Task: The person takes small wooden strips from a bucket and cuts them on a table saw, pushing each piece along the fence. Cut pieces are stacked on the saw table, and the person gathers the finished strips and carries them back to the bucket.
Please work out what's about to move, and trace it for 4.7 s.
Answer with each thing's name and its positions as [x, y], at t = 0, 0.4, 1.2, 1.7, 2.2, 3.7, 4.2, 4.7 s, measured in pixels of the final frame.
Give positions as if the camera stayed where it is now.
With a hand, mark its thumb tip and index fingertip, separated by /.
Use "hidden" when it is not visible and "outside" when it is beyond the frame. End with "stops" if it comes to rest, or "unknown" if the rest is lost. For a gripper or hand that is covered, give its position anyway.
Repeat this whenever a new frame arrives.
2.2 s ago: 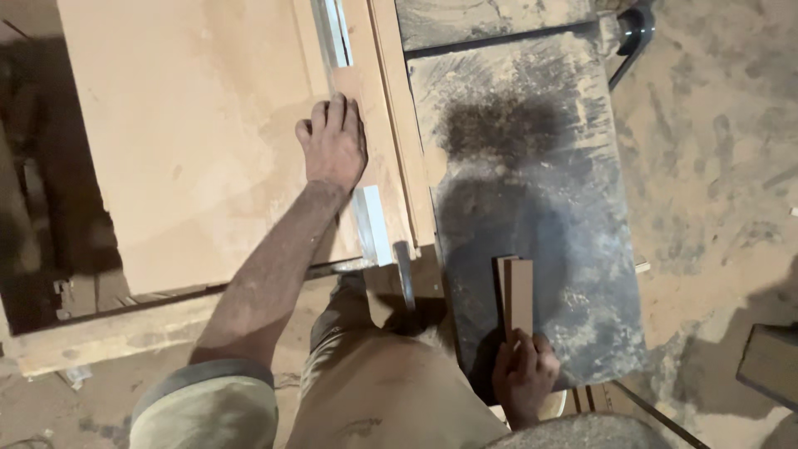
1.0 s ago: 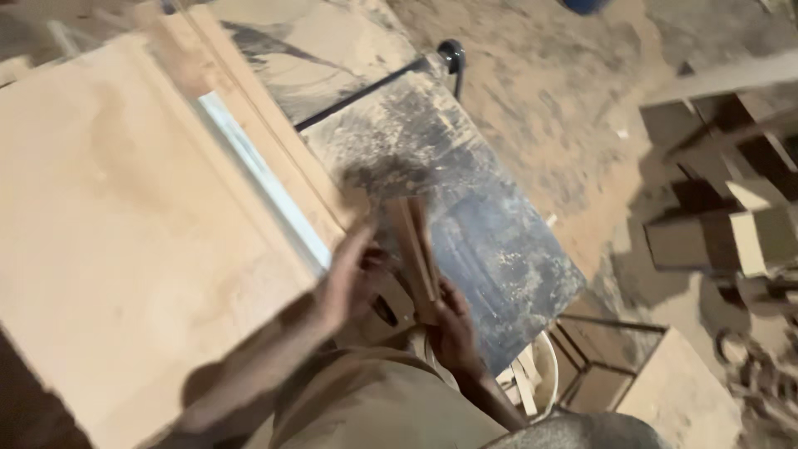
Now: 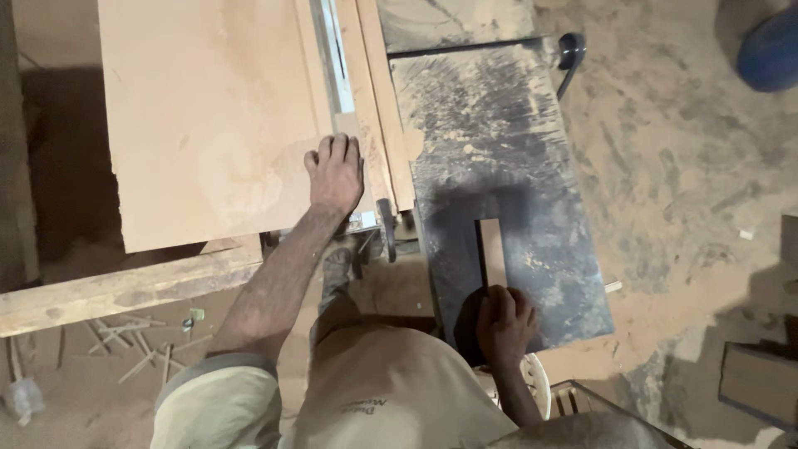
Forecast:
small wooden strip: [352, 160] [344, 120] outside outside outside hidden hidden hidden
small wooden strip: [493, 264] [493, 276] [498, 269] [413, 199] [358, 169] outside hidden hidden
left hand: [357, 162]/[351, 140] [344, 118]/[340, 95] outside [396, 210]/[392, 171] [359, 169]/[348, 152] outside [506, 257]/[533, 243] [522, 281]/[541, 268]
right hand: [488, 299]/[496, 289] [489, 309]/[500, 297] [498, 310]/[511, 293] [428, 260]/[429, 241] [469, 283]/[478, 269] [462, 294]/[473, 284] [428, 290]/[440, 285] [460, 394]/[471, 406]

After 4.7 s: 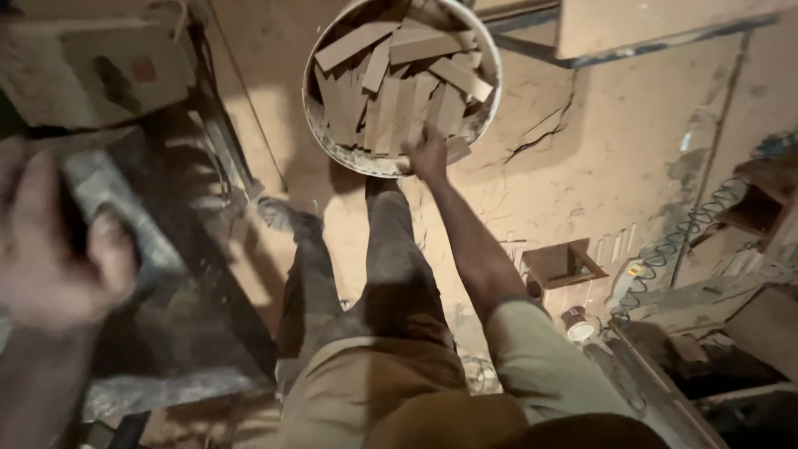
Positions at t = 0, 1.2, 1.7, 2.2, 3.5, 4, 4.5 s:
bundle of wooden strips: [397, 115] [397, 115] [397, 115] [377, 113] [374, 114] [389, 134] [347, 199]
right hand: [396, 136]/[417, 114] [401, 97]/[409, 91] [424, 63]/[431, 2] [430, 88]/[434, 34] [366, 119]/[392, 91] [400, 144]/[386, 129] [403, 232]/[360, 191]

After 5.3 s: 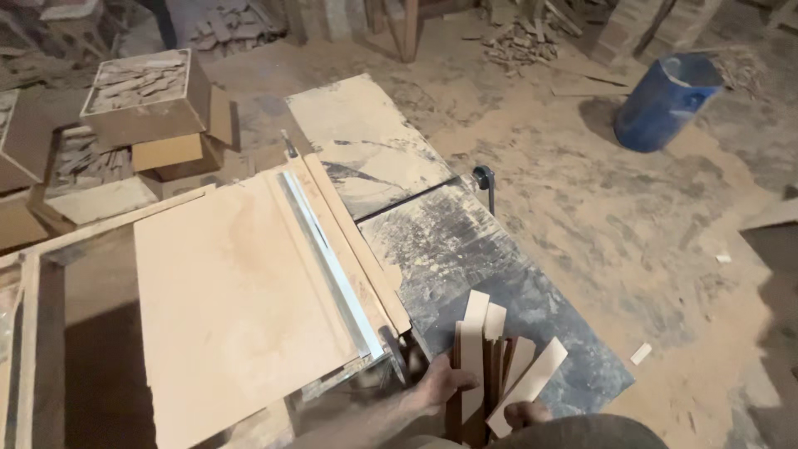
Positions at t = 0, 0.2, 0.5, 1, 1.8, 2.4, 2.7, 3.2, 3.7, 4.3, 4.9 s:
bundle of wooden strips: [491, 368] [508, 382] [515, 402] [518, 388] [525, 378] [530, 342] [536, 352] [557, 363] [532, 348] [542, 329] [534, 380]
left hand: [461, 362]/[475, 359] [474, 385]/[475, 367] [488, 416]/[478, 382] [487, 398]/[479, 362] [502, 381]/[504, 351] [487, 362]/[471, 315] [495, 341]/[485, 315] [497, 356]/[484, 312] [519, 366]/[513, 325] [485, 327]/[472, 302] [476, 426]/[487, 384]
right hand: [504, 406]/[517, 419] [523, 419]/[531, 432] [546, 442]/outside [547, 427]/[537, 421] [547, 427]/[540, 426] [537, 388]/[579, 351] [564, 379]/[552, 360] [562, 395]/[569, 367] [508, 391]/[555, 341] [551, 353]/[587, 320] [558, 400]/[581, 353]

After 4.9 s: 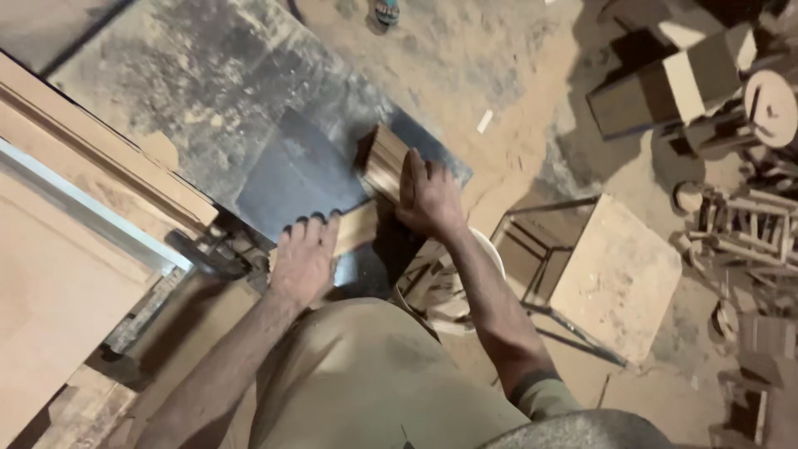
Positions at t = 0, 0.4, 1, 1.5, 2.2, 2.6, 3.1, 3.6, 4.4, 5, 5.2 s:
bundle of wooden strips: [374, 200] [364, 233] [348, 183] [350, 182] [349, 188] [354, 196] [350, 195] [348, 195] [355, 206] [359, 207] [347, 211]
left hand: [333, 261]/[332, 219] [333, 299]/[327, 251] [335, 194]/[307, 158] [331, 206]/[305, 178] [325, 197]/[274, 149] [289, 201]/[318, 123] [302, 213]/[343, 136] [300, 221]/[352, 145] [302, 200]/[341, 142] [330, 163]/[347, 144] [327, 161]/[348, 155]
right hand: [404, 205]/[416, 152] [391, 236]/[396, 178] [357, 199]/[374, 147] [344, 220]/[370, 159] [343, 231]/[370, 171] [348, 268]/[387, 202] [334, 256]/[359, 200] [327, 253]/[371, 190] [349, 230]/[389, 192] [328, 252]/[367, 194] [318, 237]/[357, 182]

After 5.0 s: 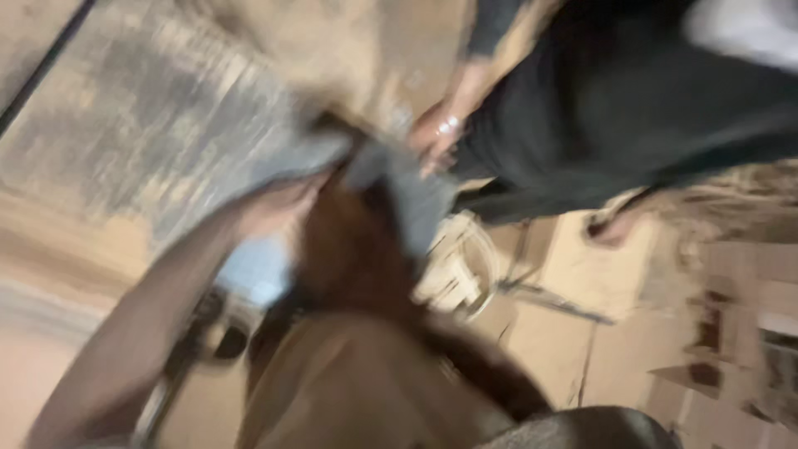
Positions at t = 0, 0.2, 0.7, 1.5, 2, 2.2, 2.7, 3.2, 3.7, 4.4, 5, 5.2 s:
bundle of wooden strips: [349, 237] [337, 240] [344, 194] [333, 219] [328, 215] [327, 213] [330, 216] [298, 226] [337, 232] [316, 216] [318, 200] [323, 201]
small wooden strip: hidden hidden hidden [287, 277] [112, 382] [115, 333] [72, 335] outside outside outside hidden hidden
small wooden strip: hidden hidden hidden hidden hidden hidden hidden hidden hidden [177, 290] [93, 315] [84, 317]
left hand: [312, 199]/[324, 172] [307, 194]/[326, 180] [323, 190]/[333, 167] [294, 243]/[289, 239] [82, 337]/[43, 330] [127, 288]/[117, 284] [129, 292]/[92, 277] outside outside [161, 259]/[129, 254] [120, 289]/[94, 279] [127, 296]/[85, 278]
right hand: [326, 288]/[355, 223] [313, 273]/[342, 211] [328, 259]/[354, 198] [326, 255]/[350, 190] [313, 258]/[331, 199] [316, 253]/[336, 186] [328, 262]/[338, 194] [302, 280]/[284, 267] [338, 281]/[361, 213] [306, 260]/[322, 190] [314, 243]/[322, 176] [323, 248]/[330, 180]

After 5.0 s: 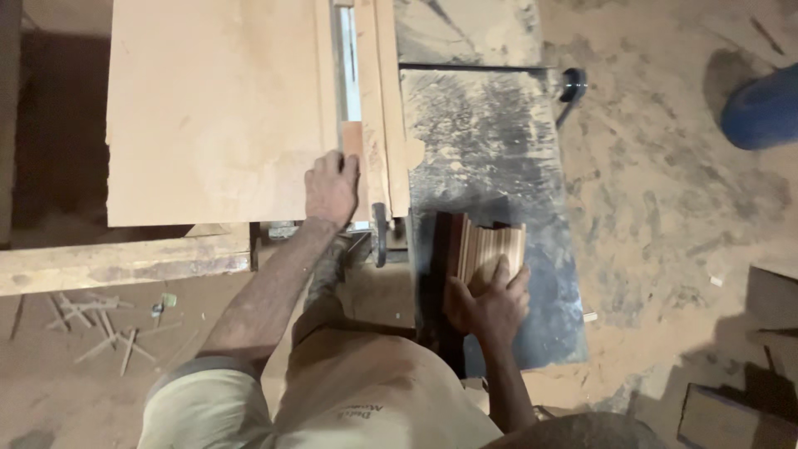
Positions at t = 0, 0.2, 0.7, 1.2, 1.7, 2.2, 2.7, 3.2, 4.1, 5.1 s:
bundle of wooden strips: [489, 264] [489, 269] [492, 284] [489, 281] [481, 267] [476, 254] [477, 250] [480, 261] [484, 274] [466, 241]
small wooden strip: [354, 170] [355, 166] [350, 84] [344, 6] outside outside outside hidden hidden hidden
small wooden strip: hidden hidden hidden hidden hidden [433, 206] [351, 177] [355, 178] [344, 46] outside
left hand: [351, 175]/[349, 157] [350, 182]/[350, 153] [344, 118]/[344, 91] [341, 12]/outside [454, 242]/[429, 250] [423, 193]/[427, 193] [339, 168]/[350, 169] [358, 180]/[350, 155] [339, 66]/[336, 42] [446, 231]/[437, 233]
right hand: [454, 282]/[507, 257] [453, 291]/[508, 265] [452, 311]/[507, 282] [450, 302]/[506, 277] [443, 286]/[500, 266] [444, 268]/[494, 247] [447, 266]/[494, 239] [451, 277]/[498, 250] [450, 294]/[499, 266] [448, 258]/[492, 235]

